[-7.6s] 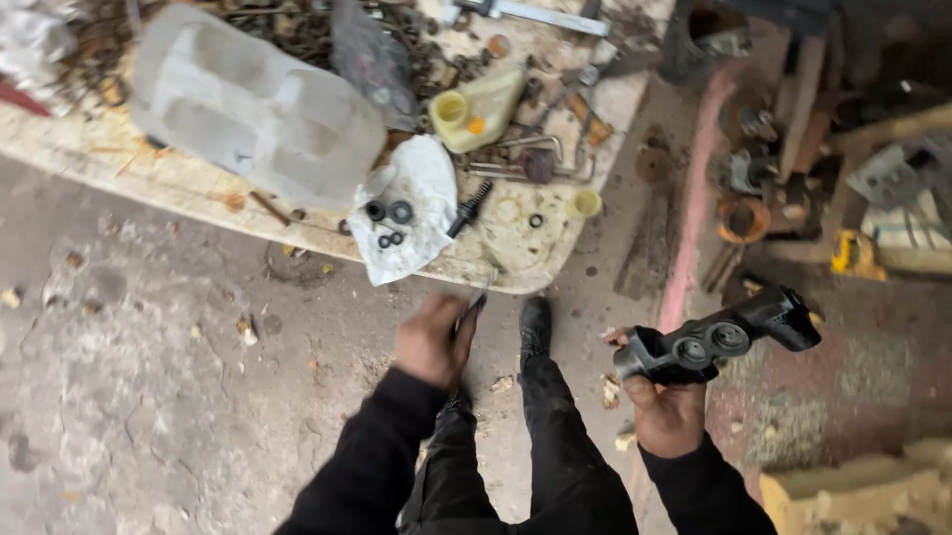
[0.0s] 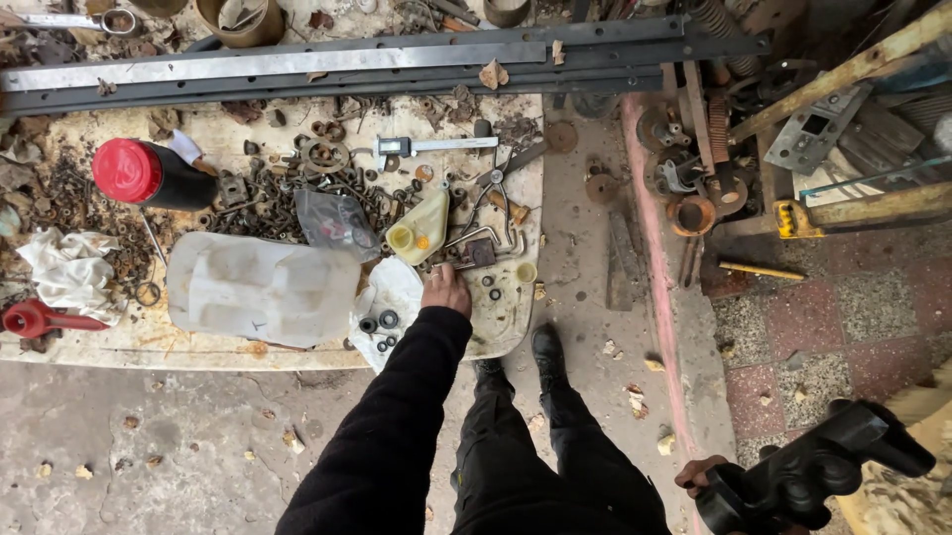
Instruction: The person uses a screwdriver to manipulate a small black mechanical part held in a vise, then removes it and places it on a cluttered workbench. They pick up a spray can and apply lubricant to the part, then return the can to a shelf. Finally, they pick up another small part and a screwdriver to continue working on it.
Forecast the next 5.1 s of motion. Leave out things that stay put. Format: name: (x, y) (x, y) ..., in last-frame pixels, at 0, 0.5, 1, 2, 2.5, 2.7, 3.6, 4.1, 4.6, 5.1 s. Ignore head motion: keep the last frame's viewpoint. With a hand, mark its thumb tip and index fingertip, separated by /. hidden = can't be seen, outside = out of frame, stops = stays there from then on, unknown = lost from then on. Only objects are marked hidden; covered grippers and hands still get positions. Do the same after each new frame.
black brake master cylinder body: hidden (818, 468) (765, 405) (737, 379) (744, 393) (750, 397) (759, 434) (797, 447) (797, 464) (789, 456)
small black piston: hidden hidden (446, 300) (394, 431) (408, 494) outside (442, 344) (457, 324) (467, 311) (467, 314)
left hand: (463, 286)/(457, 279) (461, 290)/(456, 276) (449, 325)/(426, 261) (436, 455)/(358, 406) (456, 518)/(364, 469) outside/(405, 532) (459, 360)/(434, 324) (468, 326)/(474, 300) stops

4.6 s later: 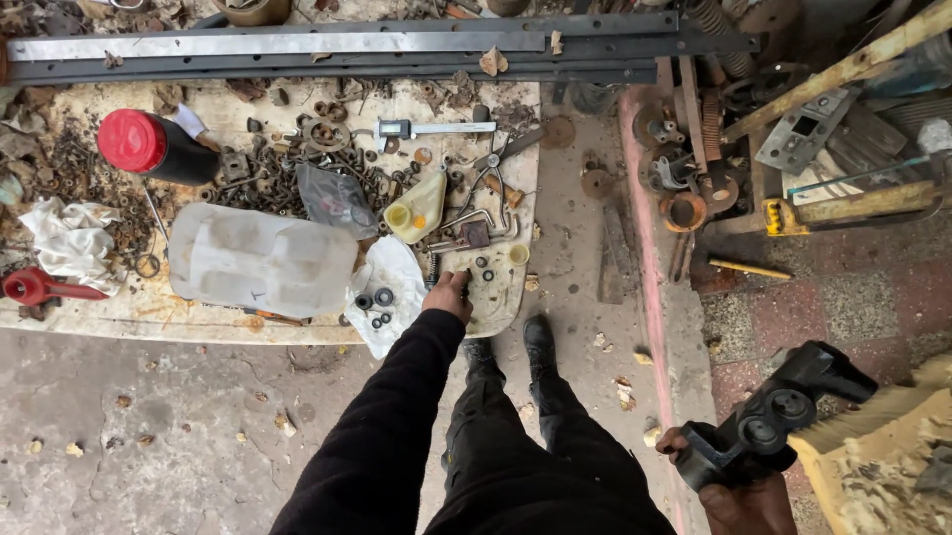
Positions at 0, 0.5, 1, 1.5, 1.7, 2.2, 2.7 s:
black brake master cylinder body: (771, 419) (763, 409) (765, 406) (763, 399) (745, 383) (698, 355) (688, 376)
small black piston: (464, 287) (464, 289) (463, 275) (444, 289) (452, 314) (435, 365) (460, 304)
left hand: (464, 301)/(468, 278) (468, 299)/(470, 282) (465, 281)/(463, 268) (446, 295)/(441, 283) (443, 327)/(442, 310) (420, 377)/(427, 358) (466, 326)/(470, 312)
right hand: (703, 495)/(709, 429) (704, 473)/(715, 405) (705, 469)/(716, 400) (703, 467)/(708, 399) (691, 464)/(680, 405) (641, 445)/(639, 378) (642, 481)/(622, 409)

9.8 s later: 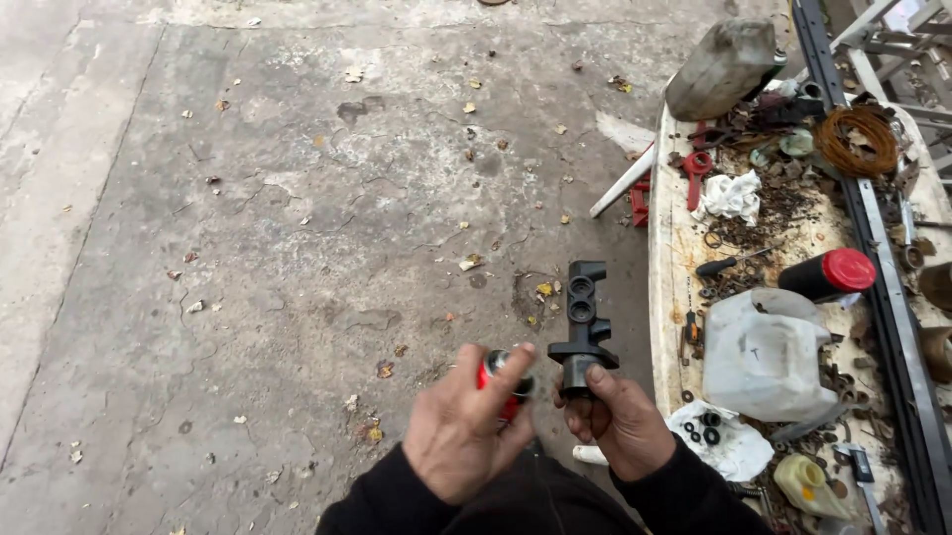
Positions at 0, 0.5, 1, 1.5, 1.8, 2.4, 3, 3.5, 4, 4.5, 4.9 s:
black brake master cylinder body: (583, 327) (583, 322) (585, 324) (591, 332) (572, 339) (599, 359) (689, 409) (634, 378) (609, 380) stops
red spray can: (503, 385) (488, 398) (505, 418) (477, 422) (493, 415) (496, 427) (510, 459) (480, 459) (498, 443) (462, 377) (422, 364)
left hand: (527, 412)/(526, 343) (511, 419)/(505, 343) (531, 449)/(528, 371) (499, 440)/(487, 363) (518, 442)/(514, 368) (525, 450)/(511, 372) (545, 487)/(522, 405) (509, 480)/(487, 404) (523, 468)/(521, 397) (498, 387)/(480, 336) (453, 363)/(413, 314)
right hand: (601, 366)/(565, 383) (590, 369)/(563, 380) (609, 377)/(566, 384) (599, 394)/(580, 399) (571, 402)/(575, 390) (631, 409)/(585, 425) (777, 480)/(719, 518) (632, 443)/(643, 436) (608, 437)/(642, 410) (610, 434)/(641, 413) (621, 433)/(650, 415)

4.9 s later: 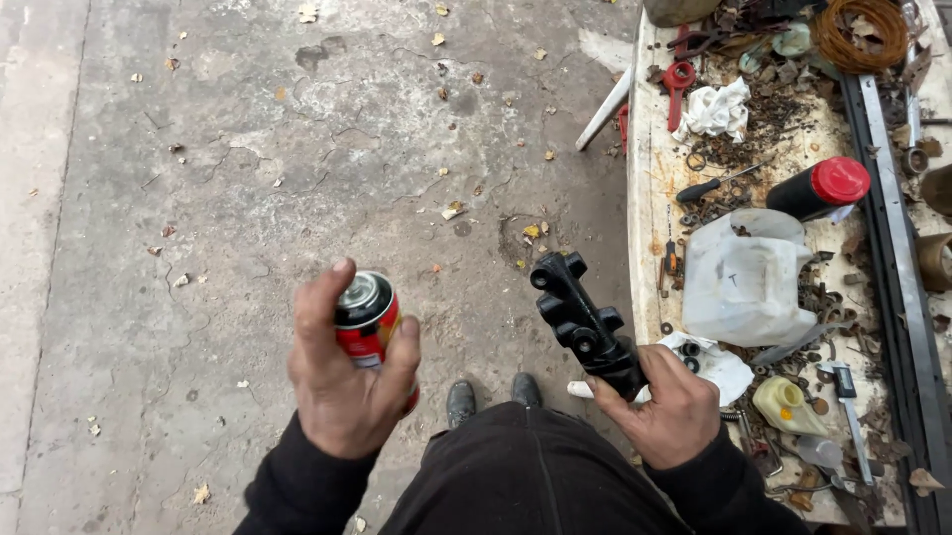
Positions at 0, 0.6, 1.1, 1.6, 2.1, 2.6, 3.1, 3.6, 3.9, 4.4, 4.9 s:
black brake master cylinder body: (585, 322) (615, 317) (614, 307) (606, 330) (632, 330) (653, 356) (651, 368) (591, 369) (575, 363) stops
red spray can: (367, 324) (466, 388) (451, 397) (403, 406) (456, 425) (456, 424) (484, 433) (477, 394) (445, 381) (458, 419) (464, 403)
left hand: (406, 321)/(347, 271) (492, 413)/(488, 333) (481, 411)/(460, 332) (438, 416)/(403, 344) (485, 447)/(466, 370) (487, 452)/(466, 376) (509, 468)/(497, 399) (512, 430)/(492, 373) (487, 408)/(448, 353) (490, 465)/(467, 403) (491, 430)/(468, 366)
right hand: (595, 379)/(625, 358) (670, 350)/(695, 294) (677, 343)/(686, 285) (644, 375)/(622, 395) (682, 376)/(623, 407) (726, 402)/(667, 448) (738, 418)/(682, 462) (663, 395)/(628, 423) (645, 382)/(611, 413) (635, 383)/(604, 414) (637, 385)/(606, 418)

